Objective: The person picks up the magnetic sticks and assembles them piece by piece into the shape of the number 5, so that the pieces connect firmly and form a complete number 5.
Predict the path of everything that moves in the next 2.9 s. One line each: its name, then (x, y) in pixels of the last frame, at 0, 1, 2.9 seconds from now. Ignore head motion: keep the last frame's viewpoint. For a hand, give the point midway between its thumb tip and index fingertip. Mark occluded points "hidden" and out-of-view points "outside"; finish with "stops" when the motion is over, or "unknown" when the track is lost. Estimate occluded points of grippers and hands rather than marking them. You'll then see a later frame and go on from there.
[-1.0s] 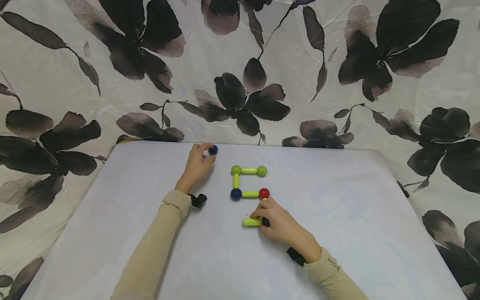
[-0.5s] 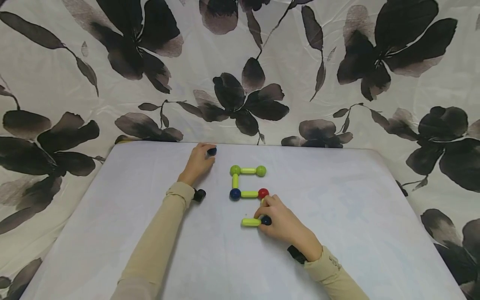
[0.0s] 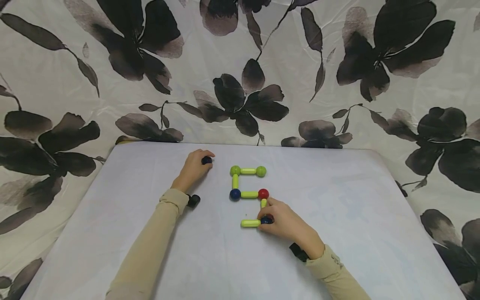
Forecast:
dark blue magnetic ball: (207, 160) (218, 204) hidden
left hand: (207, 160) (215, 204) unknown

